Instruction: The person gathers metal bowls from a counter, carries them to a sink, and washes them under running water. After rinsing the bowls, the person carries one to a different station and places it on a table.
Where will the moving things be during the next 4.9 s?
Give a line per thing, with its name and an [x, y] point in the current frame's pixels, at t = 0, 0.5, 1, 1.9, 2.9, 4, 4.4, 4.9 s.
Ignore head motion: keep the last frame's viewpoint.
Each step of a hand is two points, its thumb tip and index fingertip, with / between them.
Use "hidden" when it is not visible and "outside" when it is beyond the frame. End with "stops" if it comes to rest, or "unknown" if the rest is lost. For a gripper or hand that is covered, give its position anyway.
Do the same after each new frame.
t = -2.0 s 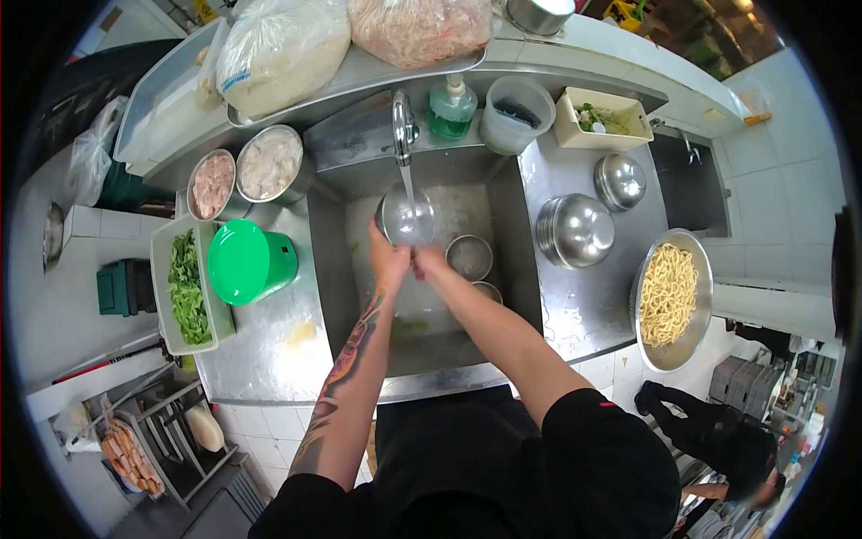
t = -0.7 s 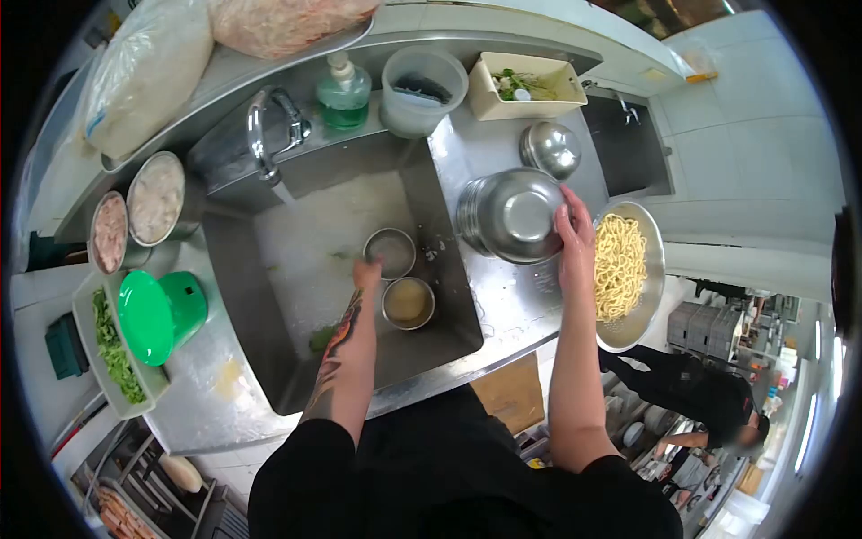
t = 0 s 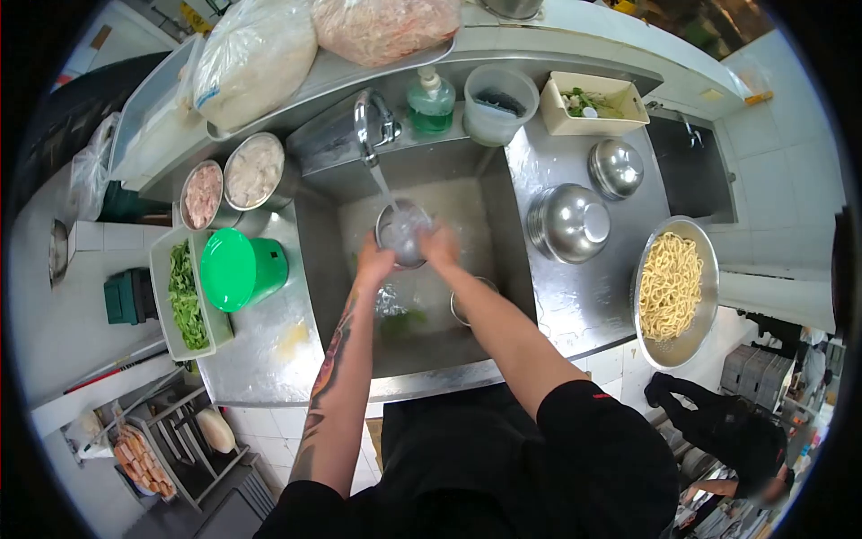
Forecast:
small steel bowl: [404, 233] [399, 220] [628, 164] [616, 168] stops
cylindrical steel pot: [473, 302] [473, 302] [476, 301] [377, 216] [387, 232] [380, 227] [403, 224] [405, 229]
left hand: [390, 240]/[378, 221] [387, 200]/[394, 203] [457, 314]/[466, 305] [367, 210]/[373, 208] [358, 199]/[369, 186] [346, 225]/[378, 214] [355, 225]/[385, 220] [376, 225]/[373, 210]
right hand: [418, 223]/[426, 226] [411, 216]/[408, 212] [660, 143]/[651, 145] [384, 193]/[377, 198] [422, 204]/[405, 211] [364, 256]/[382, 256] [409, 263]/[406, 251] [382, 222]/[404, 198]

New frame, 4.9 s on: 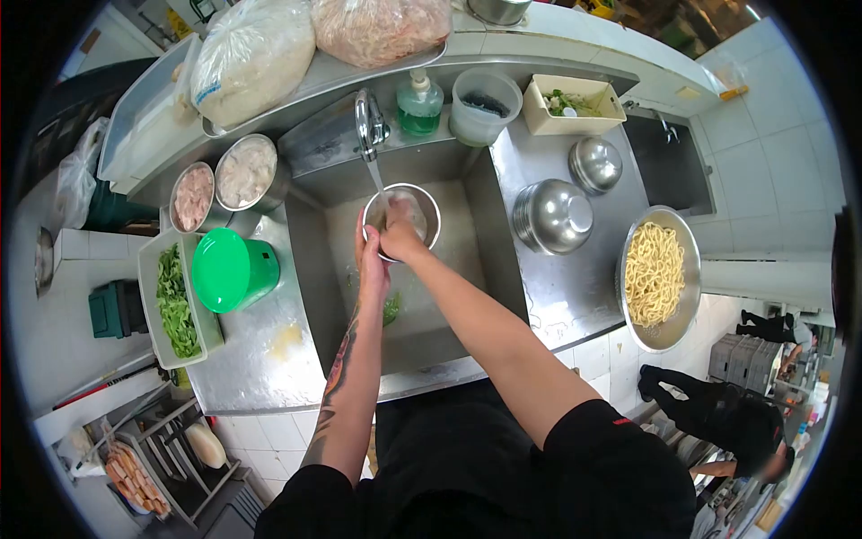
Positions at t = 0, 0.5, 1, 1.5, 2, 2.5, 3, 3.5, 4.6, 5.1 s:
cylindrical steel pot: [401, 222] [385, 221] [405, 213] [400, 218] [392, 226] [394, 224] [374, 224] [393, 233] [400, 207] [414, 215]
left hand: [368, 223]/[365, 210] [353, 218]/[355, 207] [373, 210]/[372, 200] [372, 210]/[365, 198] [365, 216]/[357, 199] [367, 216]/[357, 207] [365, 190]/[365, 200] [361, 208]/[358, 192] [350, 210]/[383, 217] [379, 216]/[372, 212]
right hand: [373, 221]/[394, 197] [373, 247]/[363, 245] [382, 215]/[388, 213] [389, 231]/[389, 227] [380, 238]/[383, 233] [378, 236]/[384, 235] [375, 221]/[375, 228] [409, 211]/[392, 213] [386, 239]/[393, 233] [394, 202]/[399, 193]

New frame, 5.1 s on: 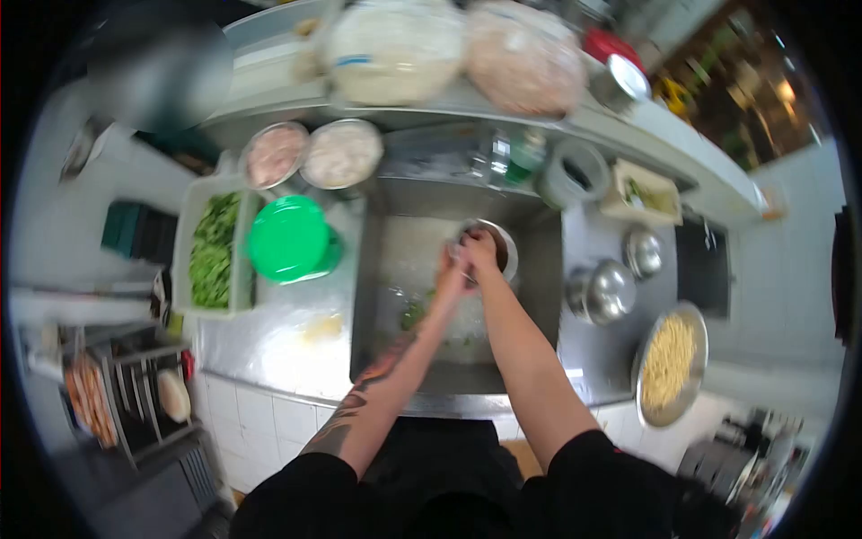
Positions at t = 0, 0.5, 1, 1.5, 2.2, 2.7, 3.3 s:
cylindrical steel pot: [483, 252] [458, 255] [476, 287] [330, 395] [139, 472] [67, 405] [74, 393]
left hand: [459, 243]/[447, 236] [439, 231]/[428, 219] [387, 360]/[389, 347] [193, 472]/[194, 468] [146, 495]/[146, 495] [164, 488]/[165, 488] [190, 488]/[196, 489]
right hand: [467, 235]/[472, 227] [442, 258]/[441, 258] [494, 291]/[483, 282] [314, 387]/[320, 365] [128, 468]/[132, 465] [62, 404]/[62, 403] [70, 387]/[67, 384]

